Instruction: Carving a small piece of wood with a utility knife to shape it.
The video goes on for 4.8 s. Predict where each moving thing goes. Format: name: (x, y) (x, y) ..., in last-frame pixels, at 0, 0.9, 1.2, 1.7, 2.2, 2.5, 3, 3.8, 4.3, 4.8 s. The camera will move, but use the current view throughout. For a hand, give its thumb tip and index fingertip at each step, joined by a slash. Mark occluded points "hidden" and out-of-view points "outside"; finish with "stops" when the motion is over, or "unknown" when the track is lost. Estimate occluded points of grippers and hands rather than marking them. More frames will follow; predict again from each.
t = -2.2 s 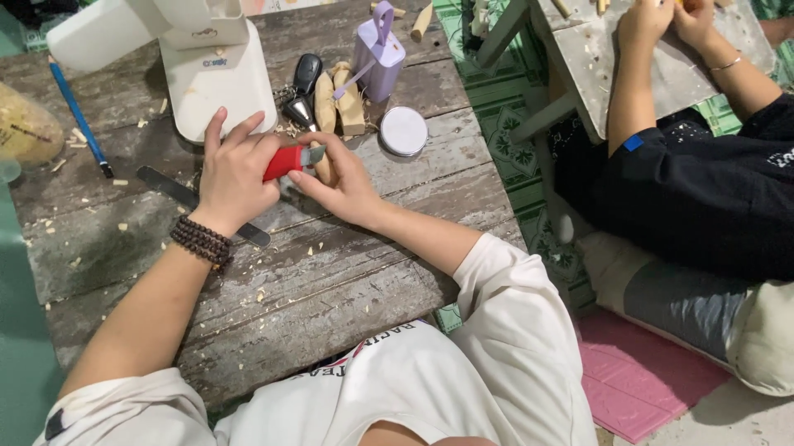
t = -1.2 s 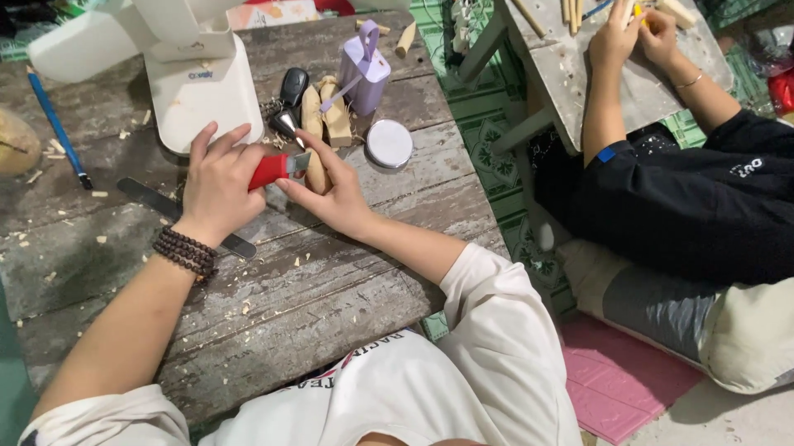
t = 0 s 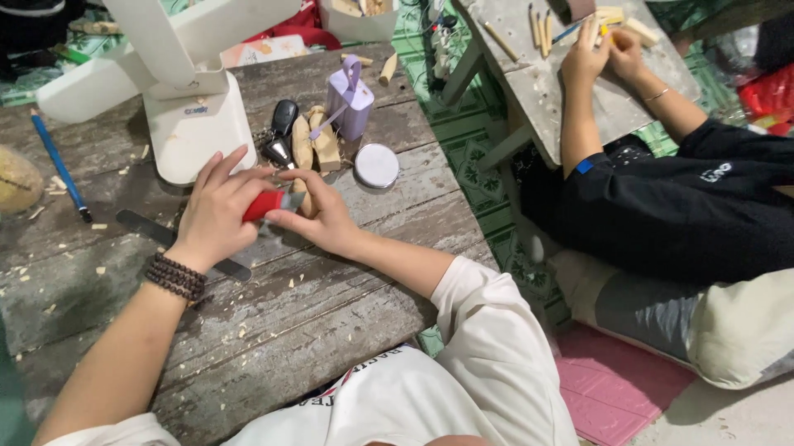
left hand: (245, 216)/(269, 188) (242, 219)/(268, 190) (243, 212)/(262, 187) (254, 209)/(266, 178) (249, 198)/(256, 181) (242, 199)/(252, 174) (247, 201)/(257, 184) (242, 195)/(256, 176) (250, 206)/(262, 179) (244, 201)/(256, 176)
right hand: (267, 215)/(275, 175) (266, 218)/(281, 179) (266, 220)/(276, 183) (264, 217)/(272, 172) (268, 209)/(274, 173) (269, 200)/(276, 169) (263, 205)/(275, 180) (266, 196)/(278, 185) (267, 207)/(276, 173) (275, 195)/(281, 175)

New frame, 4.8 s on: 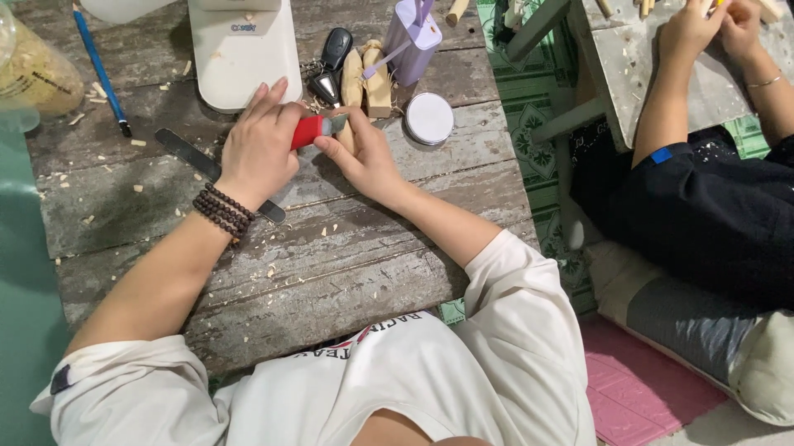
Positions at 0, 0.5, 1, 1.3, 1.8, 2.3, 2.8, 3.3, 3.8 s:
right hand: (319, 140)/(328, 118) (314, 149)/(327, 117) (310, 148)/(328, 108) (314, 151)/(327, 112) (307, 146)/(324, 120) (309, 138)/(322, 112) (308, 142)/(325, 105) (313, 142)/(334, 95) (311, 149)/(337, 85)

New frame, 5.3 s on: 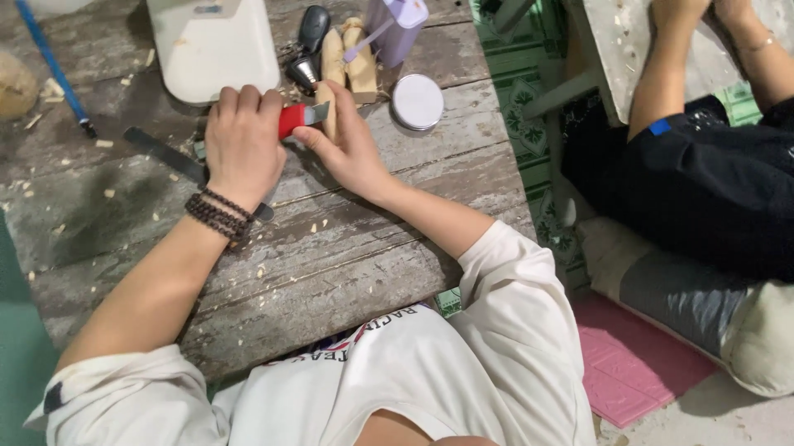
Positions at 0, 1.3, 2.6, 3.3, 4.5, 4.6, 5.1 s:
left hand: (264, 131)/(273, 104) (291, 128)/(276, 98) (278, 123)/(270, 104) (283, 126)/(272, 111) (277, 141)/(272, 111) stops
right hand: (298, 128)/(318, 82) (292, 129)/(303, 95) (291, 134)/(299, 102) (289, 134)/(301, 99) (299, 131)/(312, 93) stops

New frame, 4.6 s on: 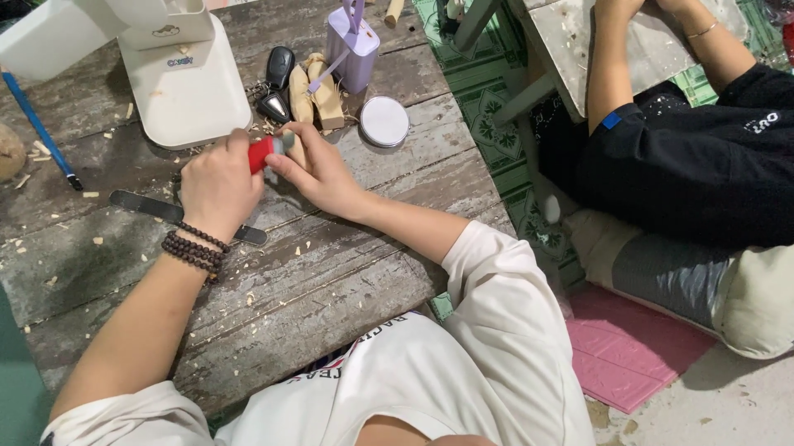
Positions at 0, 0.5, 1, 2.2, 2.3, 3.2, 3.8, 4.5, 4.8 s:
right hand: (270, 158)/(277, 128) (266, 167)/(279, 124) (270, 156)/(280, 126) (258, 163)/(262, 122) (260, 166)/(264, 122) (257, 169)/(266, 136) (263, 165)/(270, 141) (260, 163)/(270, 138) (257, 167)/(272, 134)

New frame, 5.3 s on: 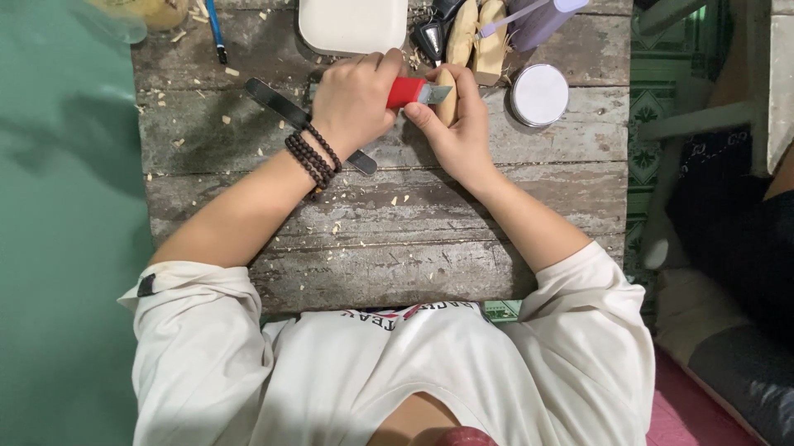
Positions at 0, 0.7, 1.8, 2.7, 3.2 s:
red utility knife: (402, 93) (405, 110) (415, 101) (410, 101) (405, 80)
left hand: (390, 97)/(395, 73) (396, 109)/(407, 80) (405, 94)/(407, 70) (408, 101)/(403, 84) (404, 90)/(397, 65)
right hand: (410, 105)/(432, 78) (399, 117)/(431, 75) (405, 110)/(434, 81) (401, 117)/(431, 81) (402, 104)/(420, 89)

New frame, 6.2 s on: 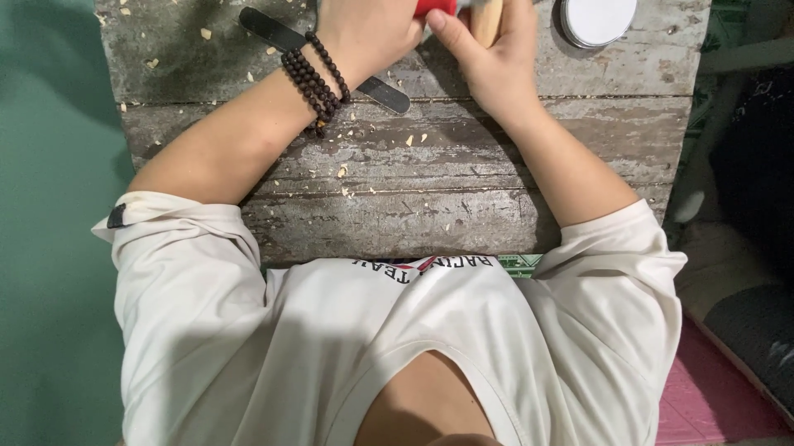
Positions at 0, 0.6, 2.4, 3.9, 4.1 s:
small tapered wood piece: (486, 20) (493, 8) (486, 1) (472, 17) (475, 13)
right hand: (433, 14)/outside (431, 19)/outside (431, 5)/outside (424, 12)/(460, 2) (429, 11)/(461, 5)

